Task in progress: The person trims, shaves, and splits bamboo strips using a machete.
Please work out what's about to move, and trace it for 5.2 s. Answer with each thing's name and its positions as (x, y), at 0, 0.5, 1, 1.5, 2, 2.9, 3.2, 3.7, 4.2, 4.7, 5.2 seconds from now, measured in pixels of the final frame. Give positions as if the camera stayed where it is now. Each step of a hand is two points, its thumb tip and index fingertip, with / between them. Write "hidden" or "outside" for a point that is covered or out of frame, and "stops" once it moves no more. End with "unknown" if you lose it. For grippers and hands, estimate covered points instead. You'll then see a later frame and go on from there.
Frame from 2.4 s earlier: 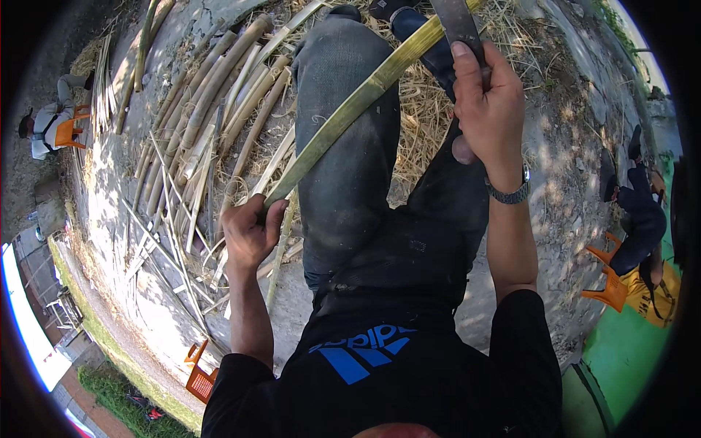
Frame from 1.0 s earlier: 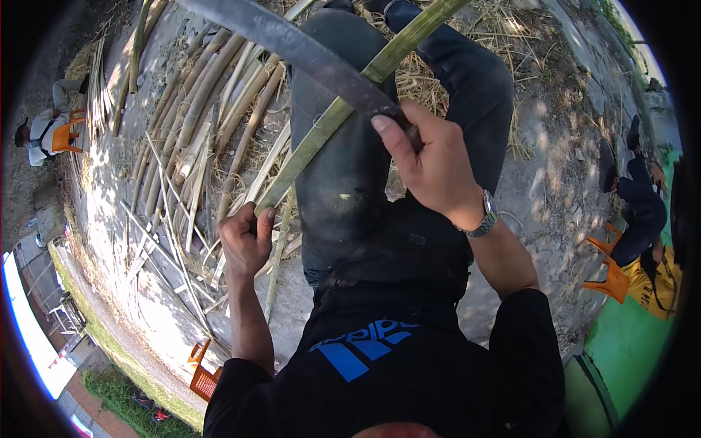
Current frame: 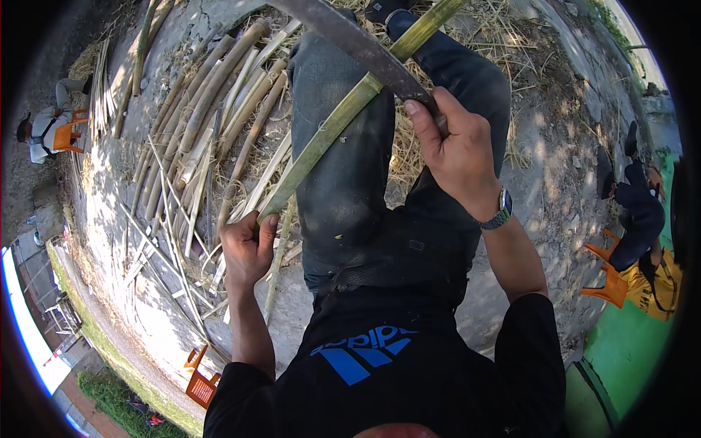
machete with wooden handle: (348, 38) (351, 40) (409, 30) (358, 19) (442, 18) (306, 176) (364, 11) (301, 61) (298, 71) (355, 1) (519, 16)
green bamboo strip: (359, 96) (358, 106) (361, 98) (354, 86) (357, 85) (367, 68) (365, 66) (367, 75) (362, 74) (369, 81) (377, 78)
left hand: (273, 210)/(256, 236) (279, 207)/(258, 234) (277, 205)/(259, 232) (254, 228)/(237, 249) (236, 229)/(226, 225) (302, 171)/(313, 197) (307, 175)/(315, 206) (310, 176)/(323, 203) (291, 197)/(301, 223) (289, 213)/(300, 237) (282, 212)/(294, 239)
right hand: (410, 104)/(425, 111) (395, 103)/(413, 111) (413, 74)/(426, 87) (426, 84)/(447, 94) (473, 78)/(487, 95) (361, 200)/(394, 172) (423, 85)/(435, 98) (380, 150)/(402, 144) (387, 122)/(417, 106) (436, 64)/(450, 73) (528, 48)/(512, 75)

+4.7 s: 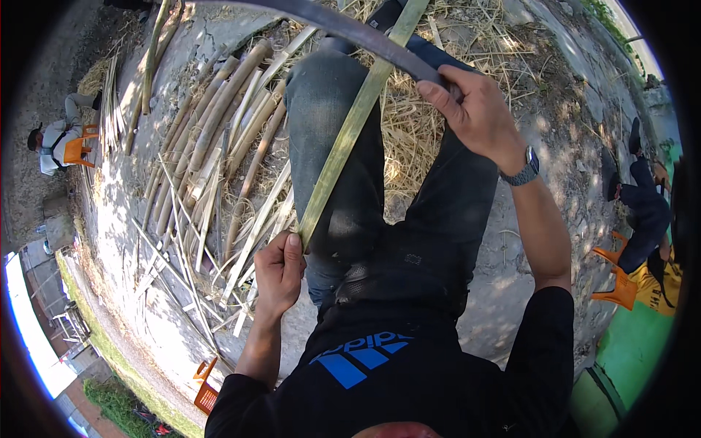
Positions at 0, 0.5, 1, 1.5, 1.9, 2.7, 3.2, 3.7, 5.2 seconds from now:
machete with wooden handle: (345, 28) (505, 26) (460, 19) (496, 30) (285, 110) (272, 219) (277, 169) (279, 189) (290, 176)
green bamboo strip: (364, 104) (372, 100) (369, 96) (349, 111) (345, 129) (337, 143) (337, 150) (345, 149) (369, 121)
left hand: (292, 231)/(304, 253) (286, 230)/(298, 256) (276, 236)/(286, 261) (293, 233)/(317, 238) (310, 195)/(313, 171) (297, 215)/(320, 234) (308, 218)/(328, 238) (315, 215)/(332, 246) (304, 211)/(328, 222)
right hand: (422, 85)/(440, 91) (516, 58)/(503, 86) (478, 57)/(480, 81) (508, 64)/(486, 87) (390, 176)/(399, 173) (350, 238)/(376, 217) (363, 209)/(387, 189) (368, 236)/(383, 214) (369, 209)/(394, 185)

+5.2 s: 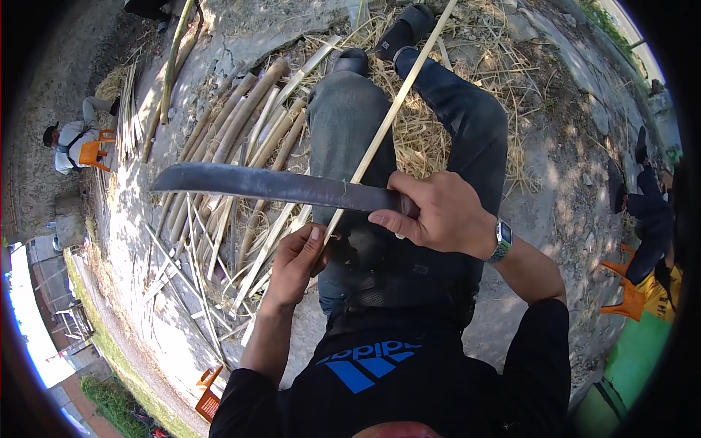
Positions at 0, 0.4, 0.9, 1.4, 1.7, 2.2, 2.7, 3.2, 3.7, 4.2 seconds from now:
machete with wooden handle: (305, 189) (369, 44) (316, 110) (350, 48) (346, 45) (553, 33) (543, 37) (451, 35) (384, 97) (376, 93)
green bamboo strip: (378, 139) (376, 136) (363, 135) (370, 117) (363, 127) (385, 121) (376, 118) (359, 154) (322, 230) (293, 216)
left hand: (316, 223)/(339, 234) (325, 229)/(344, 245) (315, 229)/(336, 242) (305, 255)/(323, 267) (285, 276)/(302, 286) (289, 273)/(307, 286) (289, 273)/(308, 286) (258, 274)/(268, 280) (344, 215)/(322, 211) (301, 209)/(290, 215)
right hand: (376, 221)/(401, 199) (405, 124)/(429, 131) (379, 159)/(408, 150) (404, 107)/(428, 117) (414, 102)/(436, 109) (557, 54)/(545, 66) (557, 53)/(539, 64) (477, 103)/(458, 109) (425, 165)/(412, 171) (422, 144)/(421, 167)

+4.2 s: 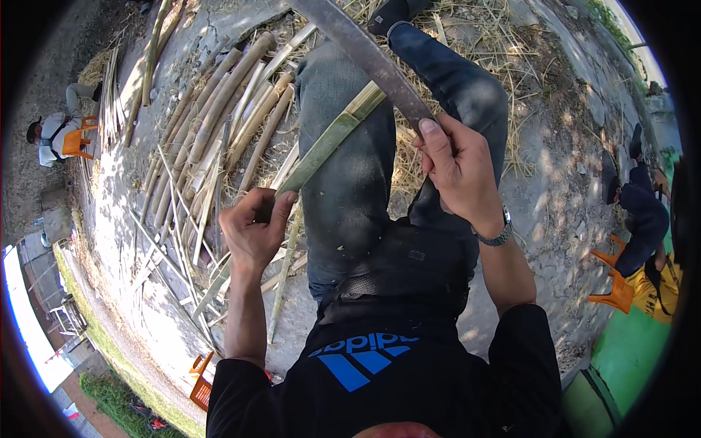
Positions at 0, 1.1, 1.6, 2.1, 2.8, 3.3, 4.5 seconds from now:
machete with wooden handle: (375, 64) (376, 73) (372, 71) (361, 79) (375, 74) (368, 80) (479, 55)
green bamboo strip: (279, 197) (297, 201) (297, 201) (295, 197) (297, 204) (298, 201) (205, 181)
left hand: (288, 189)/(277, 196) (306, 191)/(301, 198) (311, 190)/(302, 202) (312, 189)/(294, 197) (313, 191)/(299, 200) (315, 189)/(302, 200) (210, 165)/(203, 167)
right hand: (424, 121)/(421, 145) (409, 125)/(403, 160) (407, 129)/(408, 159) (409, 134)/(407, 165) (408, 137)/(407, 170) (422, 132)/(420, 159) (488, 93)/(475, 111)

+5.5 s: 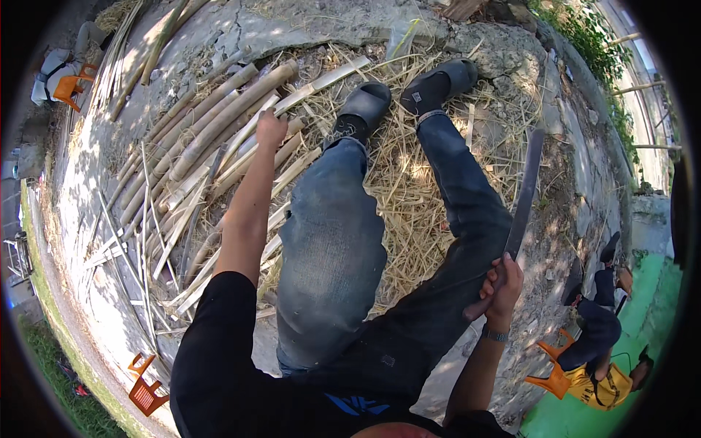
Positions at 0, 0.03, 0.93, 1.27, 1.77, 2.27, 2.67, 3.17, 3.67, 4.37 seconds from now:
machete with wooden handle: (524, 208) (524, 205) (522, 208) (517, 223) (527, 274) (493, 195) (622, 340) (589, 232) (457, 193) (528, 209)
pale bamboo strip: (263, 123) (264, 119) (214, 18) hidden hidden (455, 97) (451, 82) (465, 54) (447, 80) (446, 81)
left hand: (285, 112)/(273, 105) (289, 113)/(277, 104) (220, 5)/(211, 9) unknown
right hand: (510, 250)/(497, 260) (511, 251)/(498, 261) (510, 246)/(496, 253) (497, 251)/(487, 255) (472, 321)/(482, 301) (452, 269)/(475, 244) (605, 320)/(609, 289) (563, 239)/(549, 237) (433, 233)/(429, 249) (484, 233)/(479, 247)

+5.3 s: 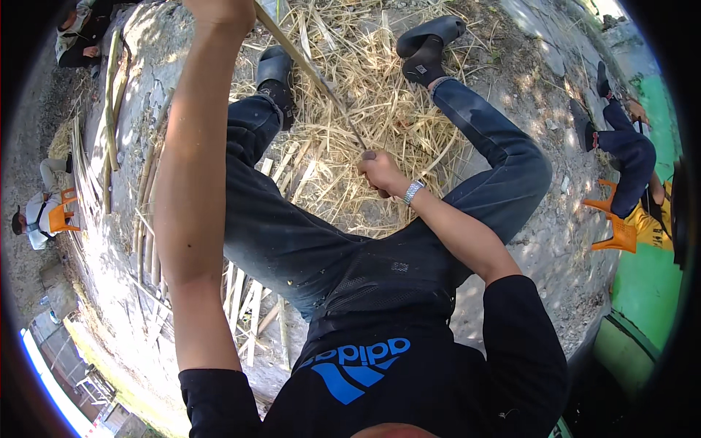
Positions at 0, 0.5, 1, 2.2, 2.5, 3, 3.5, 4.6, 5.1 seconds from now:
machete with wooden handle: (350, 126) (387, 75) (401, 41) (343, 83) (336, 107) (330, 94) (333, 96) (412, 35) (322, 31)
pale bamboo strip: (257, 11) (286, 23) (237, 22) (236, 21) (213, 21) (216, 19) (224, 22) (244, 37) (208, 19)
right hand: (355, 152)/(359, 160) (358, 141)/(369, 148) (365, 98)/(380, 109) (347, 143)/(356, 150) (351, 141)/(359, 146) (351, 122)/(362, 116) (359, 127)/(369, 116) (378, 74)/(357, 92) (345, 44)/(336, 85)

